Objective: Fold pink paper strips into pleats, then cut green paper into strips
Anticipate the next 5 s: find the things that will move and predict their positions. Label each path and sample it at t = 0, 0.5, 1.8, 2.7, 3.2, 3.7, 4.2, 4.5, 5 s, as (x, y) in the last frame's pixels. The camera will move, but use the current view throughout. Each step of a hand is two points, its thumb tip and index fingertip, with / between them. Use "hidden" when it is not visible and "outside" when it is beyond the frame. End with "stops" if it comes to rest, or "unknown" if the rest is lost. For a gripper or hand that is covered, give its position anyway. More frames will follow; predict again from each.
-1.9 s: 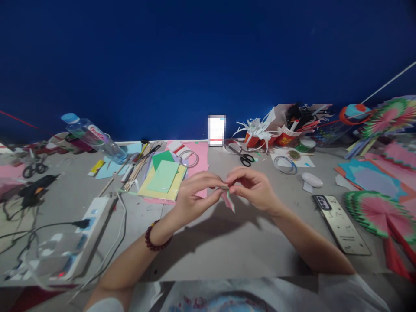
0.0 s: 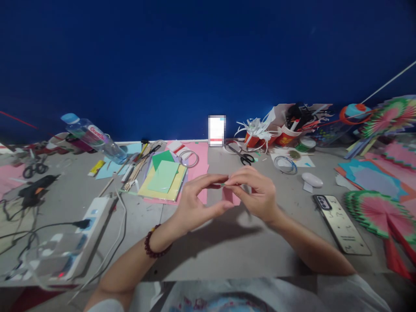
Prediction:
pleated pink paper strip with green edges: (229, 196) (224, 199) (225, 192) (223, 191) (219, 185) (213, 188) (220, 174) (224, 176) (220, 181)
left hand: (235, 201)/(231, 181) (222, 182)/(222, 180) (214, 174)/(212, 173) (209, 168)/(207, 169) (217, 172)/(213, 172) (220, 177)/(212, 175) (221, 181)/(221, 186) (226, 188)/(221, 191) (224, 189)/(222, 184)
right hand: (230, 184)/(225, 187) (221, 191)/(224, 177) (220, 184)/(218, 176) (223, 180)/(218, 174) (223, 178)/(220, 167) (220, 182)/(222, 180) (221, 183)/(221, 175) (221, 188)/(227, 184) (229, 179)/(232, 175)

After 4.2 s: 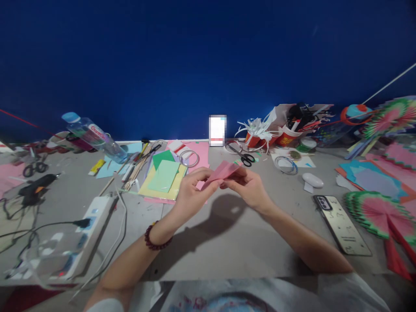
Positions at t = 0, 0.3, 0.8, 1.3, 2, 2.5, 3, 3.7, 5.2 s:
pleated pink paper strip with green edges: (221, 173) (225, 176) (221, 180) (230, 166) (219, 181) (209, 175) (216, 171) (220, 177) (217, 182)
left hand: (222, 180)/(222, 186) (227, 188)/(222, 191) (225, 189)/(223, 184) (226, 183)/(222, 192) (228, 191)/(226, 186) (194, 163)/(195, 166) (198, 158)/(191, 151) (202, 172)/(209, 166) (217, 178)/(216, 161)
right hand: (222, 183)/(222, 175) (223, 188)/(228, 184) (231, 179)/(233, 175) (233, 182)/(227, 184) (227, 184)/(225, 189) (224, 179)/(221, 182) (232, 167)/(230, 168) (233, 168)/(231, 171) (220, 182)/(218, 176)

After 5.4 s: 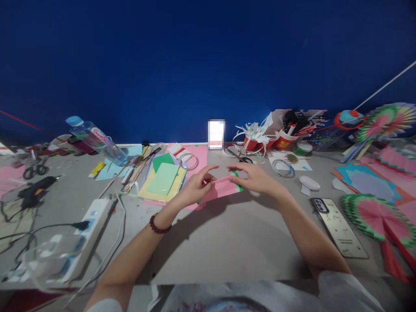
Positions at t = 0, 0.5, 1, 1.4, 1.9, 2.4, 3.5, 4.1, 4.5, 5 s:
pleated pink paper strip with green edges: (221, 187) (219, 189) (215, 195) (213, 201) (212, 201) (217, 201) (221, 203) (225, 197) (224, 195) (223, 193)
left hand: (214, 183)/(219, 168) (223, 181)/(223, 182) (221, 178)/(216, 181) (220, 178)/(217, 176) (222, 184)/(224, 182) (223, 187)/(225, 187) (224, 194)/(230, 194) (228, 197)/(227, 184) (215, 181)/(214, 177) (212, 175)/(208, 174)
right hand: (230, 177)/(226, 169) (224, 179)/(223, 176) (224, 180)/(219, 170) (223, 186)/(219, 173) (222, 187)/(225, 178) (226, 189)/(229, 182) (227, 200)/(234, 194) (225, 188)/(229, 187) (219, 191)/(220, 179) (221, 184)/(217, 183)

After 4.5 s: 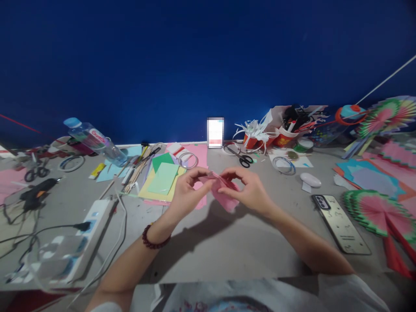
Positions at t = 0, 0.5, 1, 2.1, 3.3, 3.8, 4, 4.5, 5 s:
pleated pink paper strip with green edges: (224, 194) (222, 192) (218, 186) (222, 193) (223, 191) (225, 190) (224, 190) (224, 193) (223, 197)
left hand: (214, 180)/(213, 176) (211, 174)/(207, 173) (207, 170)/(204, 168) (221, 186)/(222, 187) (217, 187)/(220, 187) (221, 191)/(222, 188) (220, 190)/(223, 188) (217, 188)/(224, 187) (218, 191)/(227, 189)
right hand: (218, 190)/(219, 177) (220, 183)/(216, 182) (218, 187)/(216, 172) (225, 186)/(229, 177) (226, 189)/(223, 191) (228, 187)/(228, 178) (228, 185)/(225, 179) (225, 188)/(222, 184) (226, 188)/(223, 188)

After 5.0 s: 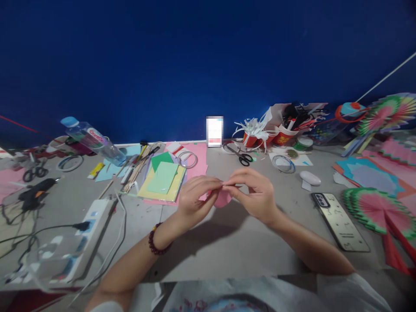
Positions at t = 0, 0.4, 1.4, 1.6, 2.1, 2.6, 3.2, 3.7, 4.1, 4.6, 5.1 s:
pleated pink paper strip with green edges: (222, 196) (225, 195) (216, 209) (216, 208) (220, 196) (220, 197) (219, 199) (221, 197) (225, 187) (225, 192) (224, 192)
left hand: (217, 190)/(226, 188) (228, 192)/(229, 185) (225, 186)/(223, 193) (226, 187)/(227, 192) (227, 187)/(227, 189) (225, 187)/(228, 191) (227, 186)/(227, 193) (225, 185)/(229, 188) (224, 191)/(230, 182) (221, 192)/(229, 189) (222, 193)/(230, 190)
right hand: (225, 187)/(222, 187) (228, 179)/(227, 181) (220, 192)/(218, 173) (220, 187)/(222, 185) (226, 179)/(228, 178) (228, 177)/(229, 175) (223, 181)/(226, 184) (227, 179)/(227, 178) (228, 190)/(223, 189) (226, 199)/(219, 191) (227, 197)/(218, 194)

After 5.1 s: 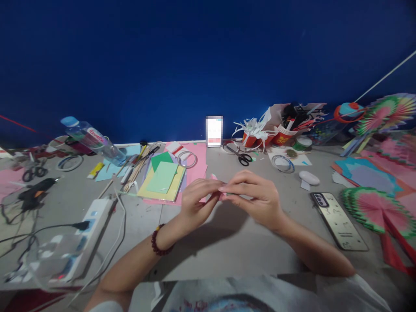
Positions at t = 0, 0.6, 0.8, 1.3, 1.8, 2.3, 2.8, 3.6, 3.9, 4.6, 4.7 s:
pleated pink paper strip with green edges: (223, 191) (224, 197) (224, 198) (229, 189) (231, 188) (235, 173) (235, 172) (234, 178) (226, 196) (225, 193) (224, 192)
left hand: (221, 192)/(229, 189) (227, 186)/(228, 192) (225, 184)/(224, 195) (228, 188)/(228, 192) (228, 188)/(229, 188) (222, 185)/(214, 185) (217, 177)/(214, 186) (219, 189)/(217, 178) (231, 191)/(232, 191) (228, 188)/(221, 203) (226, 187)/(220, 202)
right hand: (226, 196)/(217, 193) (230, 167)/(230, 171) (230, 166)/(228, 170) (235, 163)/(233, 167) (237, 159)/(236, 165) (252, 148)/(249, 153) (253, 148)/(248, 155) (250, 156)/(245, 161) (233, 169)/(230, 173) (232, 168)/(230, 173) (231, 170)/(226, 170)

